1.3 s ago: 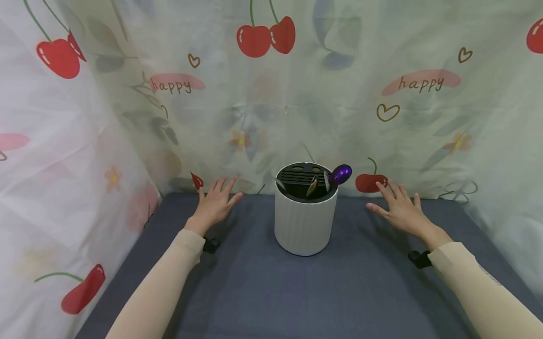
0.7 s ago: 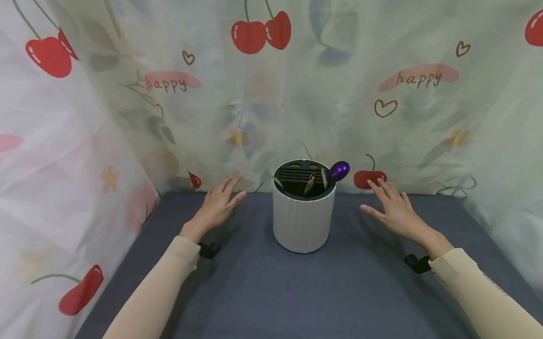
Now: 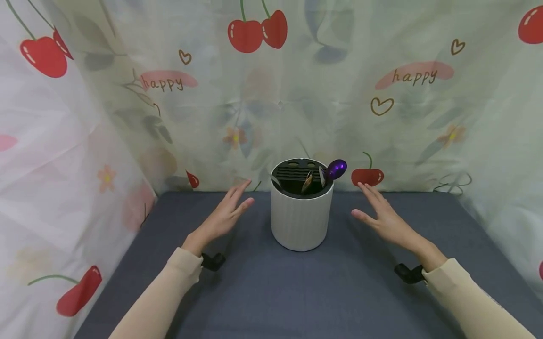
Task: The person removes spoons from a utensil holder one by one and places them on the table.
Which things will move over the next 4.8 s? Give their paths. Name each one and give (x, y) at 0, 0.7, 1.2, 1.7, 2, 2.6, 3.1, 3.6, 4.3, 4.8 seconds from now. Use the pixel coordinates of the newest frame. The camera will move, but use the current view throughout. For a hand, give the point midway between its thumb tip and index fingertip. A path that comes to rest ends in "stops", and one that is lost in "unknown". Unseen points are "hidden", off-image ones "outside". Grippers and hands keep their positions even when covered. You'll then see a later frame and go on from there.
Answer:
white ribbed utensil holder: (301, 207) (301, 207) (301, 207) (301, 207) (301, 208) (302, 208) (303, 207) (319, 203) (355, 200) (366, 202)
left hand: (254, 188) (259, 193) (263, 199) (268, 202) (273, 206) (276, 208) (279, 206) (293, 202) (325, 201) (335, 203)
right hand: (352, 195) (343, 200) (333, 206) (328, 208) (324, 209) (323, 209) (324, 209) (341, 204) (376, 203) (385, 205)

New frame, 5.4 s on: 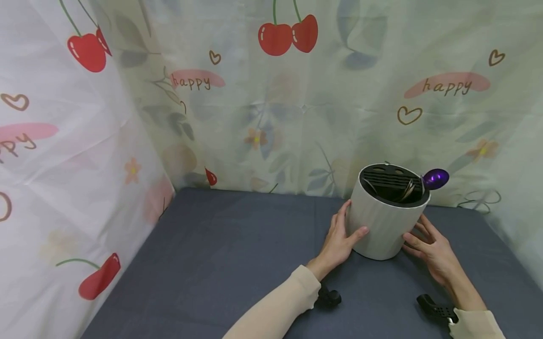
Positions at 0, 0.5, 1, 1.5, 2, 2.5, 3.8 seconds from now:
left hand: (355, 211) (356, 211) (352, 210) (353, 199) (356, 186) (356, 175) (371, 175)
right hand: (405, 218) (406, 218) (414, 211) (422, 204) (416, 203) (410, 201) (408, 203)

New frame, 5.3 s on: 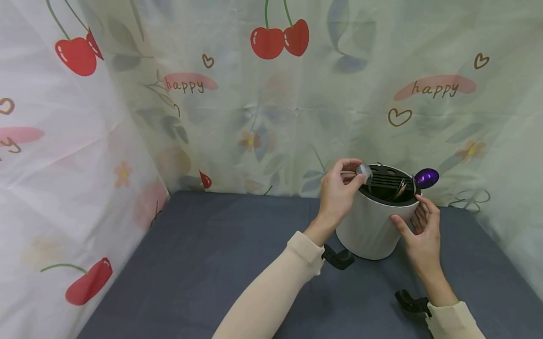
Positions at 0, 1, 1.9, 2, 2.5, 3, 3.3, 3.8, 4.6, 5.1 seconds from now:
silver spoon with white handle: (366, 177) (360, 168) (310, 197) (307, 200) (305, 232) (304, 252) (305, 257) (303, 262) (304, 262) (308, 268)
left hand: (360, 168) (348, 148) (305, 167) (302, 172) (300, 194) (299, 214) (300, 219) (300, 227) (301, 230) (296, 217)

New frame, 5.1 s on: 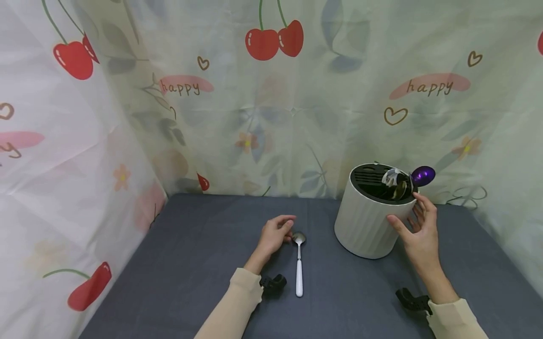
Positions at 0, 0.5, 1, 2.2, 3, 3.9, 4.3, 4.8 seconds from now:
gold spoon with dark green handle: (399, 189) (399, 189) (399, 189) (399, 189) hidden (398, 187) (386, 176) (377, 171)
left hand: (294, 218) (305, 205) (322, 185) (380, 171) (402, 182) (398, 185) (385, 173) (371, 166)

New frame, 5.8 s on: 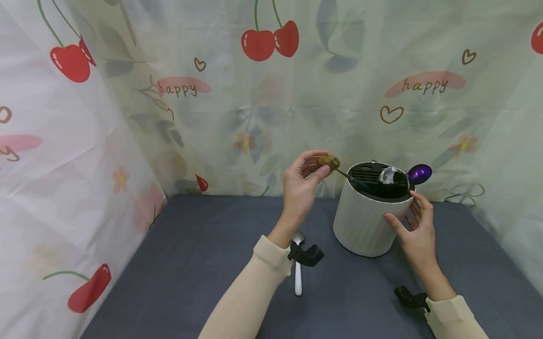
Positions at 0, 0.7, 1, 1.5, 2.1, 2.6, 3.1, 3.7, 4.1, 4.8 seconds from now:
gold spoon with dark green handle: (346, 175) (314, 173) (295, 178) (278, 192) (272, 215) (270, 241) (270, 252) (273, 257) stops
left hand: (327, 161) (290, 160) (276, 162) (264, 169) (268, 183) (273, 203) (273, 214) (273, 224) stops

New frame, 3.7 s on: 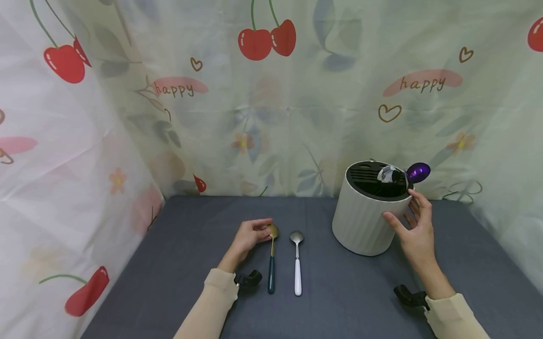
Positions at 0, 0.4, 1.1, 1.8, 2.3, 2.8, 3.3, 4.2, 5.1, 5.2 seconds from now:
left hand: (272, 224) (271, 226) (272, 226) (269, 216) (273, 210) (290, 196) (311, 185) (330, 179) (363, 166) (366, 166)

